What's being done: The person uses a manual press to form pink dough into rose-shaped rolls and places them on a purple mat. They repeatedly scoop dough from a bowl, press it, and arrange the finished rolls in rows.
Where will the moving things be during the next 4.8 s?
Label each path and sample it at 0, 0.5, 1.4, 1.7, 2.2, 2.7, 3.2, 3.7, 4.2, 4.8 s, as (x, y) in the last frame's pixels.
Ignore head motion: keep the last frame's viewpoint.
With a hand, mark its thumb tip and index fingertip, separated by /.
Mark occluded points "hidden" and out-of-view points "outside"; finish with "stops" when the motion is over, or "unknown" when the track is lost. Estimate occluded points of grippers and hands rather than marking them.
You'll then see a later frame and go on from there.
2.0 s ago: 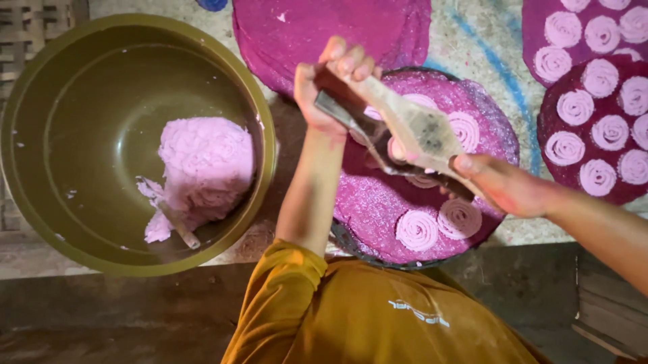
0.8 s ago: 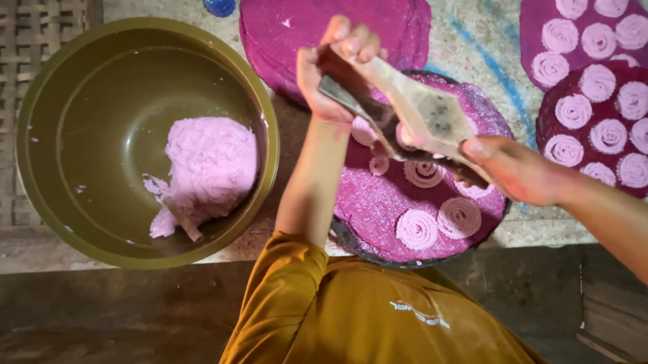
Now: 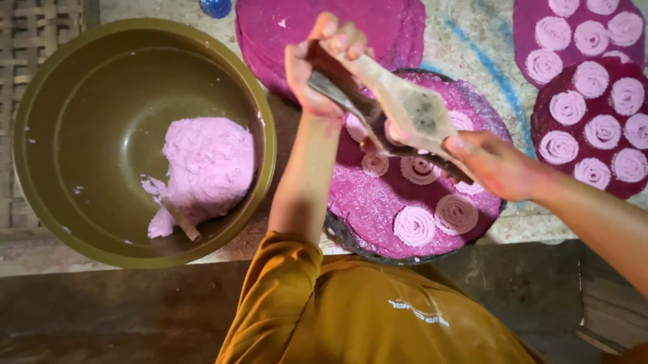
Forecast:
wooden dough press: (403, 119) (449, 141) (483, 112) (528, 131) (406, 171) (393, 148) (397, 147) (389, 145) (393, 120) (435, 118)
left hand: (305, 42)/(326, 39) (351, 65)/(376, 58) (394, 172)/(380, 136) (375, 180)/(378, 156) (302, 110)/(359, 75) (308, 90)/(323, 95) (306, 90)/(322, 95) (288, 78)/(309, 88) (292, 45)/(315, 57) (338, 39)/(362, 46)
right hand: (451, 141)/(441, 167) (505, 159)/(493, 196) (524, 164)/(478, 144) (556, 193)/(498, 163) (451, 183)/(428, 205) (428, 159)/(427, 183) (441, 160)/(443, 185) (434, 159)/(436, 193) (435, 138)/(433, 164) (479, 132)/(479, 168)

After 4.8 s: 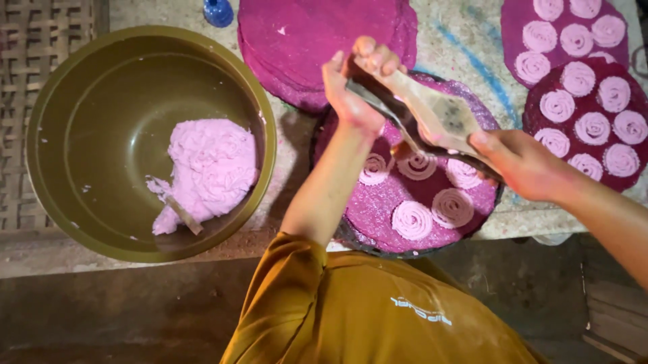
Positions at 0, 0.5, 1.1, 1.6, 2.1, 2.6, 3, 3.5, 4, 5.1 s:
wooden dough press: (433, 123) (394, 147) (448, 125) (458, 110) (499, 140) (526, 168) (532, 174) (540, 178) (543, 180) (400, 164)
left hand: (341, 52)/(363, 58) (297, 78)/(319, 87) (365, 51)/(403, 54) (402, 138)/(410, 119) (371, 149)/(373, 136) (372, 159)/(379, 148) (365, 166)/(375, 158) (361, 174)/(373, 155) (356, 178)/(365, 156) (296, 153)/(332, 117)
right hand: (476, 136)/(478, 171) (438, 158)/(437, 192) (492, 145)/(480, 167) (495, 138)/(490, 164) (546, 184)/(496, 174) (566, 220)/(515, 206) (571, 227)/(519, 207) (581, 229)/(528, 205) (583, 229)/(532, 200) (450, 189)/(426, 205)

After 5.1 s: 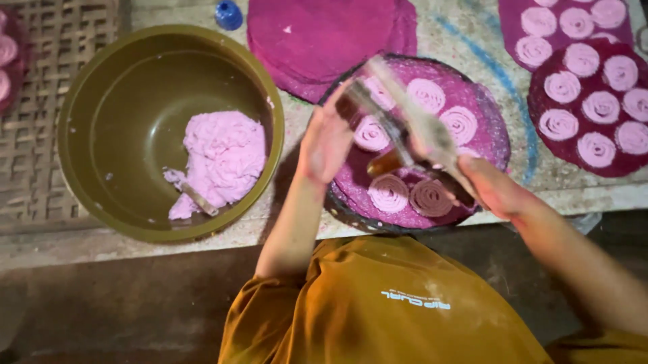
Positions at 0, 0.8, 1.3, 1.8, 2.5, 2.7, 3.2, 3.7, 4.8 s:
wooden dough press: (413, 136) (334, 148) (344, 135) (357, 124) (357, 116) (335, 124) (381, 116) (401, 112) (463, 127)
left hand: (317, 116)/(349, 89) (240, 118)/(270, 128) (240, 96)/(275, 107) (255, 84)/(285, 95) (261, 70)/(288, 84) (232, 79)/(261, 93) (288, 70)/(310, 81) (364, 142)/(368, 123) (348, 145)/(347, 129)
right hand: (463, 156)/(439, 176) (374, 151)/(382, 158) (385, 135)/(386, 144) (397, 121)/(402, 135) (398, 113)/(409, 132) (378, 123)/(385, 145) (425, 111)/(440, 138) (443, 121)/(440, 140) (501, 151)/(465, 169)

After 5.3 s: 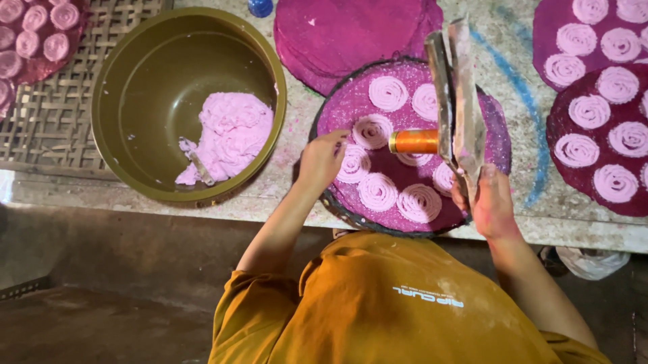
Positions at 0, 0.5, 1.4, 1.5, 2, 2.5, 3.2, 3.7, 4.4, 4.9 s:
wooden dough press: (456, 126) (482, 134) (506, 135) (505, 136) (504, 137) (450, 88) (333, 31) stops
purple mat with dough roses: (407, 152) (407, 152) (407, 152) (407, 152) (407, 152) (407, 152) (407, 152) (406, 159) (399, 136) (606, 197)
left hand: (343, 146)/(347, 135) (314, 133)/(321, 126) (333, 160)/(340, 146) (333, 158)/(338, 144) (339, 158)/(345, 144) (339, 157)/(341, 143) (330, 166)/(337, 151) (344, 125)/(344, 106) (355, 80)/(348, 77) (602, 133)/(600, 127)
right hand: (492, 166)/(455, 176) (515, 170)/(476, 176) (533, 178)/(490, 180) (533, 180)/(493, 176) (528, 179)/(488, 179) (478, 121)/(458, 128) (375, 70)/(383, 51) (483, 155)/(495, 152) (501, 135)/(505, 131) outside

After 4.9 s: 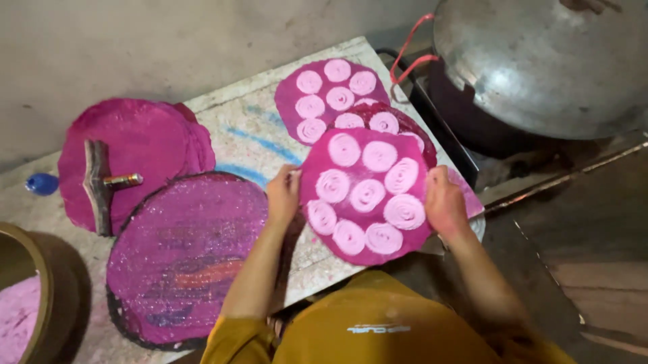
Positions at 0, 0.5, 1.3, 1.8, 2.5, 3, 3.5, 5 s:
wooden dough press: (99, 186) (99, 186) (99, 186) (103, 172) outside outside outside outside
purple mat with dough roses: (367, 195) (391, 195) (364, 169) (364, 169) (364, 169) (364, 169) hidden hidden
left hand: (300, 168)/(299, 163) (366, 255)/(365, 245) (188, 298)/(182, 289) outside outside outside outside outside
right hand: (429, 178)/(431, 173) (420, 262)/(422, 249) (266, 247)/(266, 237) (87, 224)/(100, 197) outside outside outside outside

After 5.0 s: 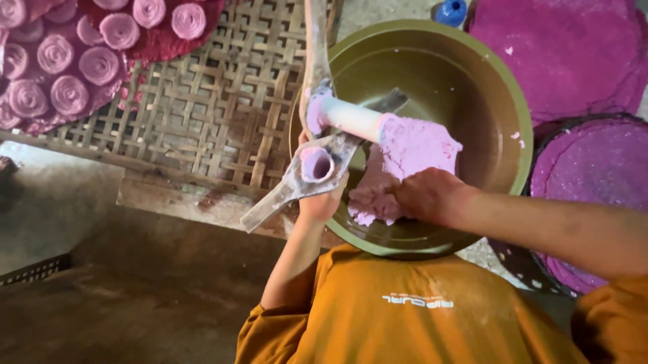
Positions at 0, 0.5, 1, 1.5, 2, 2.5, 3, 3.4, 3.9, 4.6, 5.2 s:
wooden dough press: (324, 147) (322, 149) (363, 182) (381, 169) (343, 96) (381, 126) (369, 144) (389, 151) (368, 94) (342, 135) (363, 171)
small dough spatula: hidden hidden (471, 177) (424, 176) (402, 156) (449, 144) (444, 158) (419, 162) (388, 149) (441, 121) (416, 207)
left hand: (347, 166)/(327, 138) (350, 160)/(329, 126) (368, 173)/(354, 114) (372, 159)/(371, 145) (364, 106)/(335, 48) (384, 114)/(340, 55) (377, 149)/(357, 103) (380, 149)/(383, 110) (357, 102)/(341, 71) (324, 166)/(335, 137) (333, 189)/(353, 150)
right hand: (409, 206)/(407, 199) (436, 230)/(416, 219) (509, 194)/(509, 197) (477, 214)/(459, 190) (437, 187)/(433, 161) (475, 155)/(466, 141) (511, 195)/(490, 168) (446, 186)/(439, 174) (418, 184)/(415, 169) (471, 150)/(472, 127) (420, 160)/(420, 90)

